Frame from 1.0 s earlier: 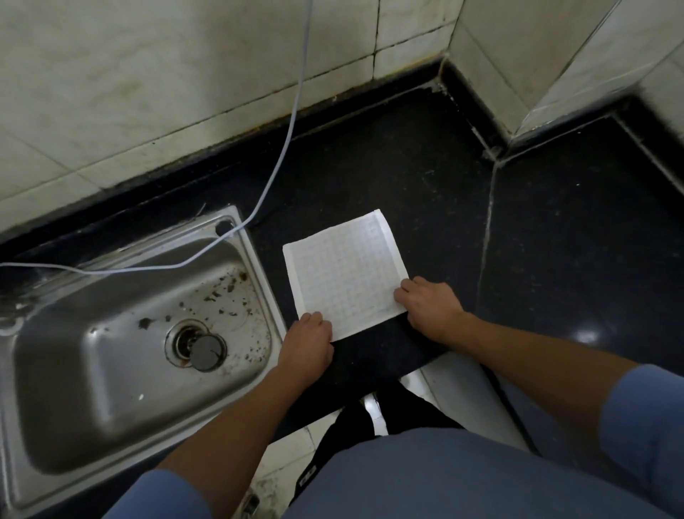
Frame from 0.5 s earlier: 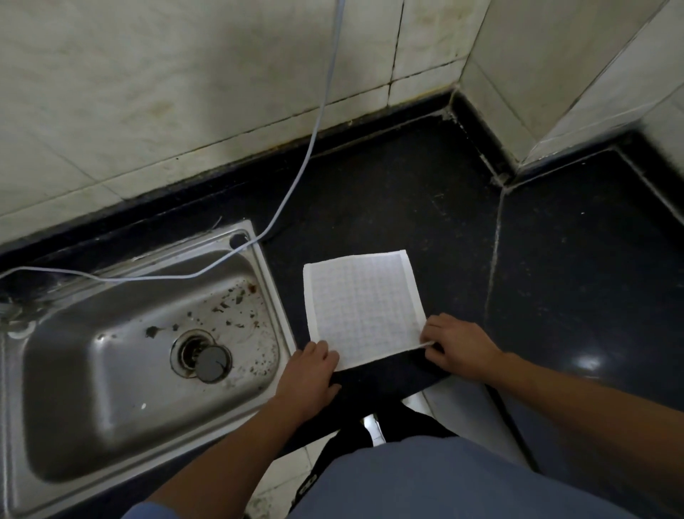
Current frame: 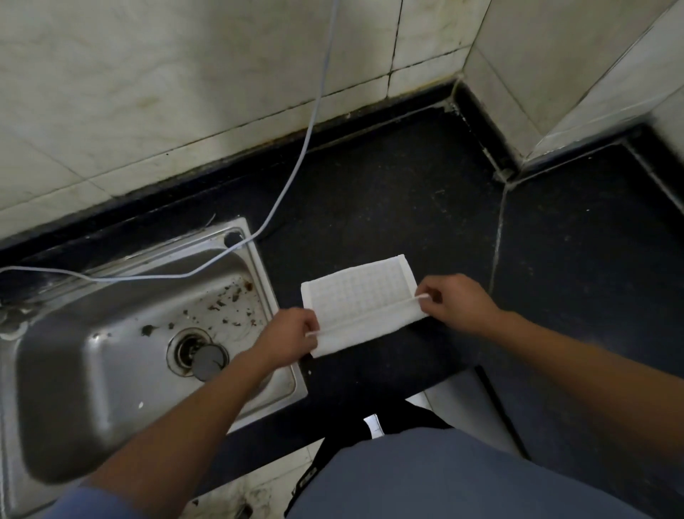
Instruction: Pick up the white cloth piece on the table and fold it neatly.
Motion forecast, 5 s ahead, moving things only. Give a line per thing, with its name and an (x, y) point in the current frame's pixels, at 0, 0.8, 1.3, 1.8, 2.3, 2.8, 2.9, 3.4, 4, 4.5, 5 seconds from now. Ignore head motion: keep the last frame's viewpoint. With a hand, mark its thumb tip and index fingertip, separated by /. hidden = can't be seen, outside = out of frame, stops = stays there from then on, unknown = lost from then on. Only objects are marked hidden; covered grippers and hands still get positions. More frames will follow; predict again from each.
white cloth: (361, 305) (356, 290) (359, 293) (373, 295) (340, 300) (336, 303) (340, 302) (341, 303) (352, 296) (447, 343) outside
left hand: (312, 339)/(315, 333) (319, 310)/(318, 309) (307, 339)/(312, 326) (315, 326)/(317, 306) (280, 347)/(281, 329) (320, 322)/(320, 299) (323, 321)/(323, 292) (312, 328)/(305, 302) (281, 343)/(278, 325) (335, 322)/(341, 302) outside
right hand: (423, 301)/(419, 299) (390, 290)/(387, 287) (410, 287)/(417, 277) (416, 286)/(420, 282) (323, 313)/(328, 302) (353, 308)/(341, 281) (357, 313)/(350, 280) (337, 284)/(335, 257) (346, 287)/(335, 252) (455, 336)/(461, 327) outside

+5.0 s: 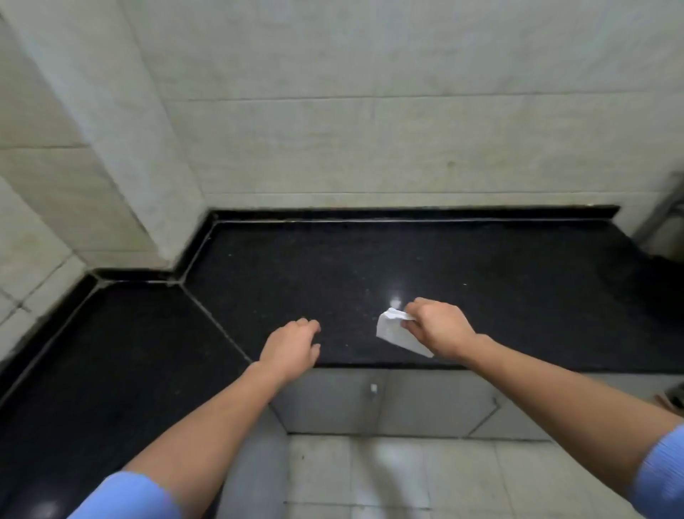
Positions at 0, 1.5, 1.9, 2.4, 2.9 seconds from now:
white cloth: (401, 332) outside outside outside outside
left hand: (319, 340)/(318, 324) outside outside outside outside
right hand: (401, 317)/(407, 316) outside outside outside outside

